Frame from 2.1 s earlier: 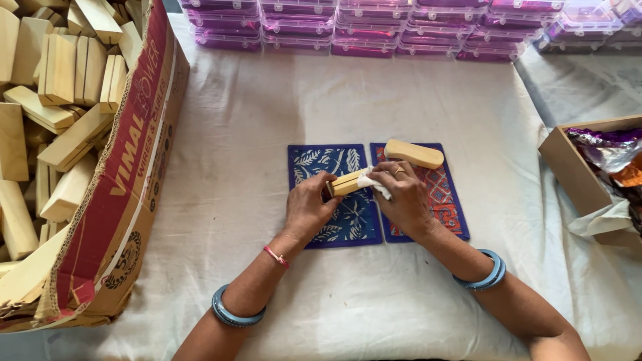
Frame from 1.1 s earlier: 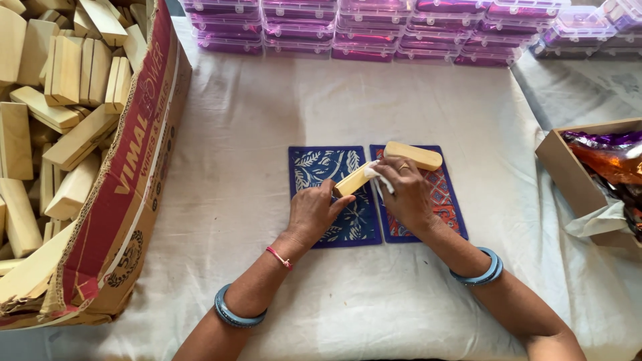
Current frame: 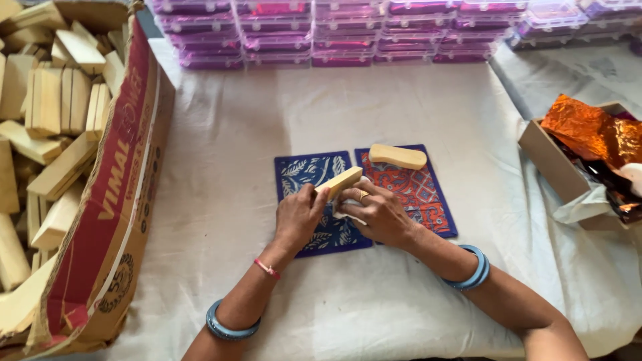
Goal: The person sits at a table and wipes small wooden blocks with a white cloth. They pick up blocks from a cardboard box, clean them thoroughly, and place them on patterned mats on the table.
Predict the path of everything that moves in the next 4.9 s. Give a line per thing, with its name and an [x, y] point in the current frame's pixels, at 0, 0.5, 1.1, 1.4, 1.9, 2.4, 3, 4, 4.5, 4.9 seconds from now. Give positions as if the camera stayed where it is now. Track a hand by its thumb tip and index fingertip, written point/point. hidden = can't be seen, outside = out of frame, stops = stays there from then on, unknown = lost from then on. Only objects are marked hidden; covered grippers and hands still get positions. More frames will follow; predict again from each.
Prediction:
grooved rectangular wooden block: [339, 183] [340, 190] [340, 189] [325, 195] stops
curved rounded wooden block: [398, 156] [397, 159] [395, 158] [392, 158] [392, 160] [393, 165] [378, 165] [398, 161] [387, 163] [384, 153]
small white wiping cloth: [344, 212] [413, 158] [411, 150] [412, 151] [414, 154] [418, 153] [397, 156] [424, 145] [406, 152] [397, 153]
left hand: [328, 189]/[317, 199] [328, 202]/[321, 189] [334, 199]/[323, 183] [379, 162]/[369, 144] [376, 163]/[374, 149] [374, 173]/[387, 146] [368, 176]/[370, 161] [399, 168]/[395, 150] [395, 170]/[397, 151] [383, 163]/[380, 126]
right hand: [351, 216]/[337, 208] [415, 160]/[412, 150] [413, 155]/[413, 143] [413, 155]/[414, 142] [414, 154]/[416, 141] [413, 155]/[413, 142] [390, 171]/[385, 157] [424, 143]/[424, 140] [395, 161]/[396, 149] [395, 156]/[399, 141]

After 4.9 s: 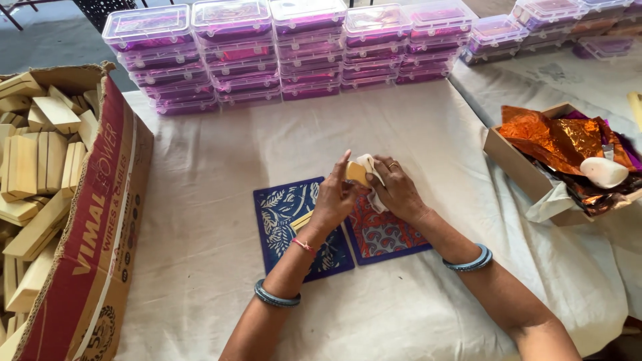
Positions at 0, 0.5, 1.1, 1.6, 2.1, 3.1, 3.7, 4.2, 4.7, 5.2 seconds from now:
curved rounded wooden block: [357, 173] [351, 174] [364, 175] [349, 175] [361, 175] [358, 174] [357, 176] [362, 173] [362, 187] [362, 189]
small white wiping cloth: [370, 172] [370, 168] [381, 176] [367, 167] [379, 170] [386, 170] [382, 166] [390, 178] [384, 168] [373, 180]
left hand: [357, 184]/[348, 149] [356, 180]/[346, 163] [359, 179]/[350, 167] [354, 178]/[345, 175] [357, 178]/[344, 180] [354, 182]/[341, 162] [354, 184]/[345, 167] [351, 186]/[348, 166] [350, 199]/[352, 160] [346, 205]/[348, 150]
right hand: [369, 175]/[371, 161] [363, 187]/[356, 163] [373, 188]/[377, 166] [366, 192]/[354, 163] [384, 180]/[384, 163] [382, 188]/[377, 161] [375, 181]/[365, 158] [398, 183]/[391, 168] [377, 184]/[367, 166] [364, 204]/[352, 182]

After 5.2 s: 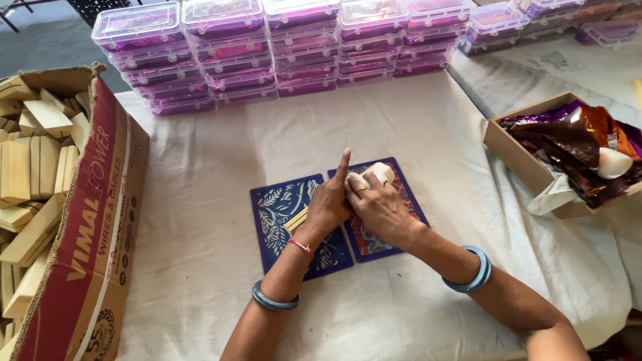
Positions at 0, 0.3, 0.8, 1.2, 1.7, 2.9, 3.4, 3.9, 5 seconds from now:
grooved rectangular wooden block: [298, 220] [298, 220] [298, 220] [298, 220] [298, 220] [315, 218] [374, 197] stops
curved rounded wooden block: [358, 187] [364, 184] [367, 183] [373, 183] [368, 178] stops
small white wiping cloth: [369, 178] [366, 188] [416, 168] [417, 170] [414, 170] [413, 173] stops
left hand: [343, 203]/[343, 148] [348, 203]/[344, 151] [349, 205]/[352, 159] [357, 197]/[353, 163] [354, 189]/[348, 156] [316, 227]/[311, 211] [371, 203]/[373, 184] [313, 266]/[310, 239] outside/[127, 347]
right hand: [362, 202]/[349, 180] [378, 206]/[356, 204] [416, 176]/[411, 166] [416, 175]/[411, 166] [413, 175]/[409, 167] [414, 177]/[410, 167] [414, 177]/[410, 168] [415, 178]/[412, 169] [410, 182]/[409, 171]

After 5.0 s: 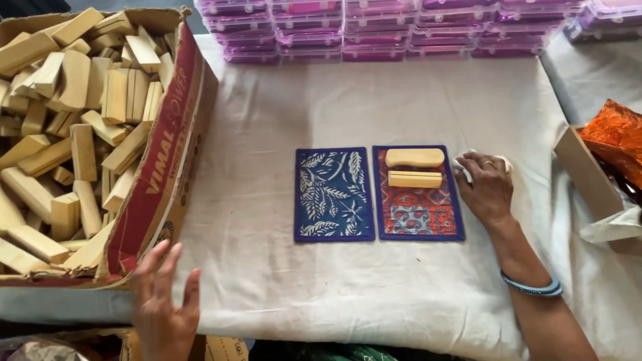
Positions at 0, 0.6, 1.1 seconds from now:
left hand: [199, 274]/[179, 250] [104, 357]/[91, 341] [78, 357]/[52, 357]

